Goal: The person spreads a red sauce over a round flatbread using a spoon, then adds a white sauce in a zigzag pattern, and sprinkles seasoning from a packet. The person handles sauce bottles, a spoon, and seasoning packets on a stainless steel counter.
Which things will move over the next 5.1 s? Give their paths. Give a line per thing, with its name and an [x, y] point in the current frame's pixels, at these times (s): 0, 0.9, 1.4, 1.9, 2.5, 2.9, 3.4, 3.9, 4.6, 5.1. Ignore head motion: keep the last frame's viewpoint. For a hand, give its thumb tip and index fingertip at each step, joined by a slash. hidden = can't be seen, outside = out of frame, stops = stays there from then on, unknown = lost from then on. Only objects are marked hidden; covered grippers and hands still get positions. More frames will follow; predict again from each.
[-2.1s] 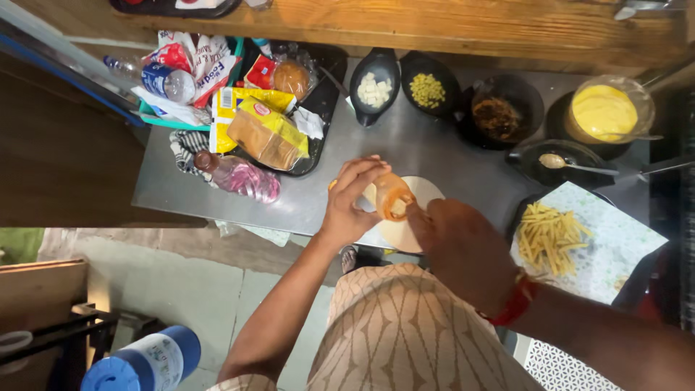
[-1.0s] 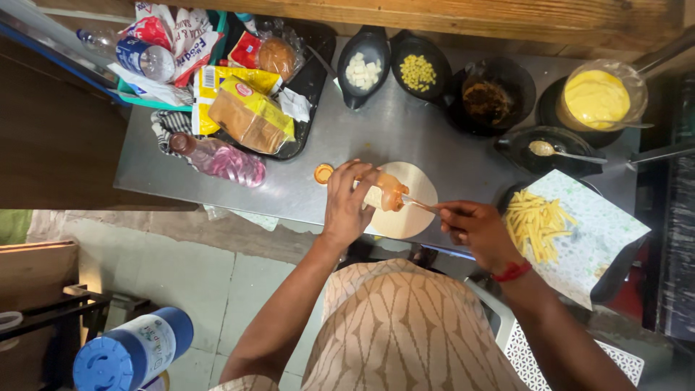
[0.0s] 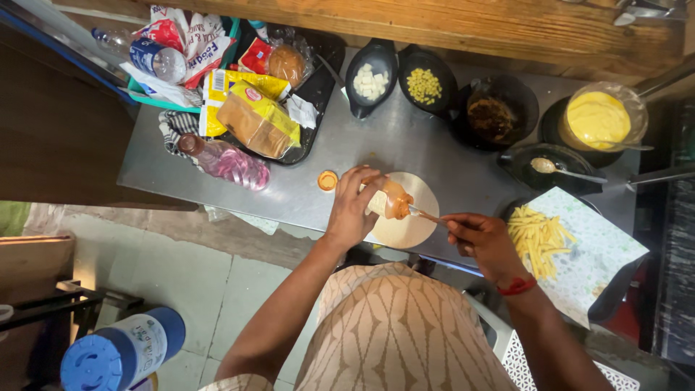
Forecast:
small jar of red sauce: [388, 199] [360, 202] [336, 200] [355, 200] [342, 218] [362, 211] [393, 211] [402, 211] [396, 203] [364, 188]
metal butter knife: [426, 215] [406, 208] [379, 204] [427, 216] [425, 227] [437, 219] [424, 215] [423, 216] [432, 219] [441, 217]
left hand: [375, 210]/[385, 179] [356, 199]/[358, 183] [327, 193]/[326, 185] [349, 211]/[350, 181] [358, 228]/[334, 199] [373, 221]/[358, 190] [383, 221]/[392, 189] [381, 221]/[399, 189] [378, 216]/[393, 181] [368, 198]/[358, 170]
right hand: [453, 224]/[444, 221] [436, 213]/[425, 212] [396, 209]/[390, 206] [461, 229]/[454, 229] [459, 250]/[444, 236] [463, 232]/[459, 223] [462, 239]/[443, 221] [441, 230]/[426, 218] [462, 228]/[451, 225] [474, 234]/[467, 230]

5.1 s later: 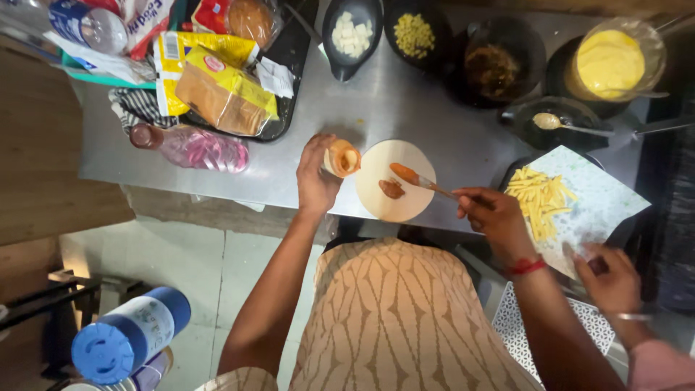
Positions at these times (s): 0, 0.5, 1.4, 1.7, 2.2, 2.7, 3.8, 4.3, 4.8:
small jar of red sauce: [341, 159] [357, 132] [348, 133] stops
metal butter knife: [427, 184] [418, 193] [432, 184] [427, 183] [495, 161] [447, 181] [411, 189] [427, 184] [480, 125]
round flatbread: [395, 180] [395, 180] [399, 187] [391, 197] [439, 148] [445, 139] [399, 140] [389, 142] [404, 157]
left hand: [347, 168]/[333, 139] [370, 145]/[350, 114] [377, 163]/[370, 174] [335, 166]/[387, 176] [390, 129]/[438, 120] [381, 123]/[446, 89] [319, 135]/[395, 110] [310, 140]/[380, 106] [342, 157]/[381, 131]
right hand: [462, 199]/[455, 195] [448, 210]/[437, 199] [452, 205]/[447, 204] [449, 199]/[445, 198] [541, 210]/[539, 188] [457, 222]/[451, 195] [464, 230]/[442, 209] [456, 225]/[456, 217] [529, 145]/[504, 123]

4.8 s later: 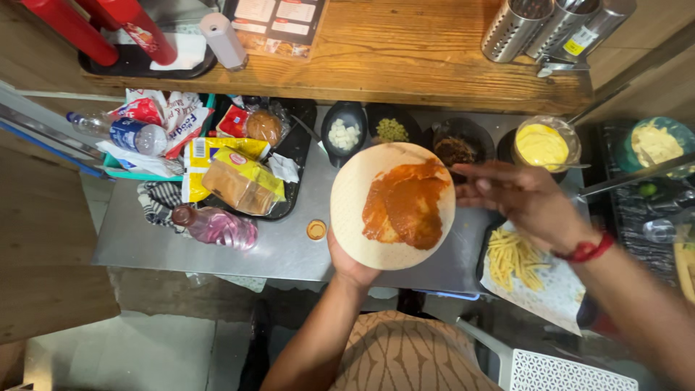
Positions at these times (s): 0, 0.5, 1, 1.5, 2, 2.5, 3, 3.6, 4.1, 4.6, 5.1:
metal butter knife: [447, 174] [436, 221] [400, 226] [410, 227] [406, 225] [386, 231] [420, 231] [460, 176] [397, 196] hidden hidden
round flatbread: [392, 205] [382, 188] [405, 184] [398, 184] [392, 183] [387, 181] [372, 179] [356, 185] [335, 194] [369, 200] [366, 157]
left hand: [341, 207]/[372, 186] [335, 187]/[367, 162] [350, 180]/[400, 157] [341, 181]/[389, 150] [335, 190]/[382, 158] [325, 190]/[378, 154] [308, 187]/[361, 148] [290, 195]/[338, 156] [268, 205]/[318, 163] [198, 218]/[145, 217] [152, 219]/[104, 216]
right hand: [485, 185]/[464, 171] [469, 274]/[461, 260] [434, 265]/[422, 247] [447, 267]/[431, 244] [431, 269]/[429, 264] [423, 282]/[408, 254] [475, 266]/[454, 249] [515, 228]/[507, 210] [427, 248]/[419, 242] [285, 225]/[275, 216] [276, 134]/[261, 126]

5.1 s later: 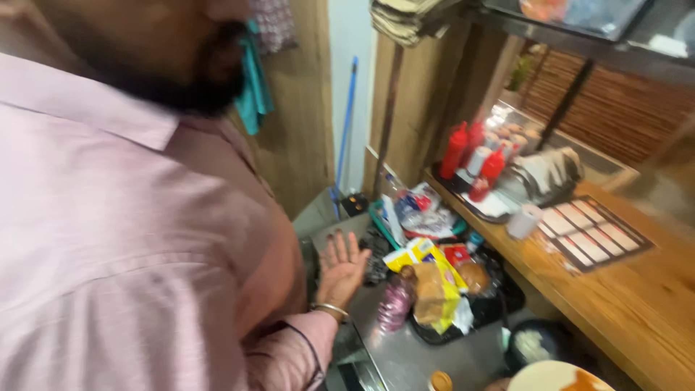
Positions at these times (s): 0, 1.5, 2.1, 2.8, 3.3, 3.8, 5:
round flatbread: [558, 379] outside outside outside outside outside outside
left hand: [369, 258]/[351, 233] [539, 371]/outside [528, 360]/[596, 386] [529, 355]/[602, 385] [519, 350]/[585, 370] [503, 339]/[571, 354] [511, 359]/[556, 370]
right hand: [534, 300]/[523, 285] outside outside outside outside outside outside

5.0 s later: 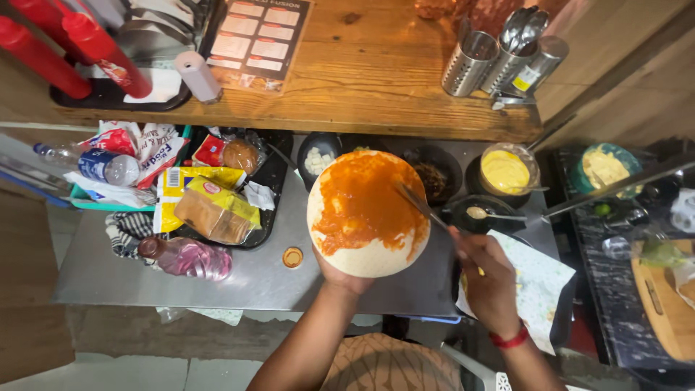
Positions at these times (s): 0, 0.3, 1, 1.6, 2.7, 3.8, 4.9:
metal butter knife: [430, 214] [407, 224] [346, 252] [376, 247] [352, 283] [431, 244] [418, 271]
round flatbread: [368, 213] [368, 216] [353, 207] [349, 205] [340, 208] [354, 216] [387, 259]
left hand: [324, 215]/[355, 191] [321, 213]/[357, 187] [301, 211]/[345, 178] [303, 207]/[334, 177] [302, 209]/[332, 178] [305, 208]/[346, 187] [348, 261]/[320, 234]
right hand: [467, 268]/[461, 260] [444, 286]/[431, 261] [394, 297]/[378, 272] [426, 302]/[408, 278] [413, 310]/[390, 289] [463, 290]/[455, 268] [446, 297]/[443, 290]

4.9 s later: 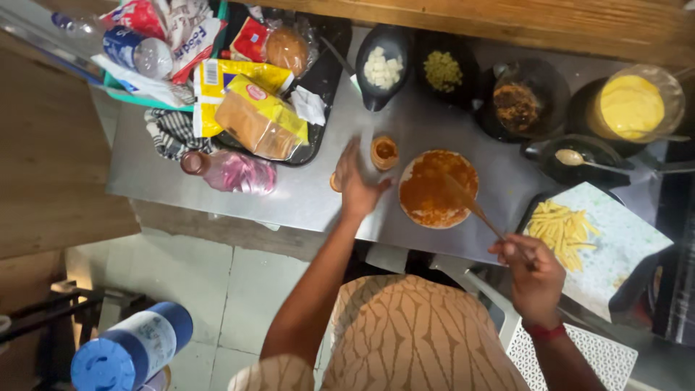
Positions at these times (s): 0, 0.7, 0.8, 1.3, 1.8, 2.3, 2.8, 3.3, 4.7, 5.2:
small jar of red sauce: [383, 152] [402, 183] [417, 193] [451, 199] [428, 177] [414, 166] [396, 144] [385, 136] [380, 130] [380, 130]
metal butter knife: [478, 212] [454, 228] [457, 223] [490, 210] [480, 211] [460, 216] [475, 220] [478, 232] [507, 204] [565, 277]
round flatbread: [438, 189] [438, 189] [438, 189] [438, 189] [438, 189] [438, 189] [438, 189] [438, 189] [446, 196] [463, 204]
left hand: [390, 187]/[358, 153] [404, 206]/[404, 161] [413, 214]/[417, 169] [438, 223]/[460, 181] [421, 193]/[432, 152] [401, 177]/[419, 145] [398, 159]/[404, 125] [397, 158]/[380, 139] [417, 164]/[442, 169] [418, 158]/[466, 169]
right hand: [508, 248]/[506, 238] [501, 268]/[488, 246] [495, 256]/[476, 236] [511, 225]/[503, 211] [505, 225]/[495, 219] [479, 229]/[472, 222] [500, 249]/[496, 242] [491, 270]/[494, 262] [528, 238]/[521, 230] [577, 314]/[568, 312]

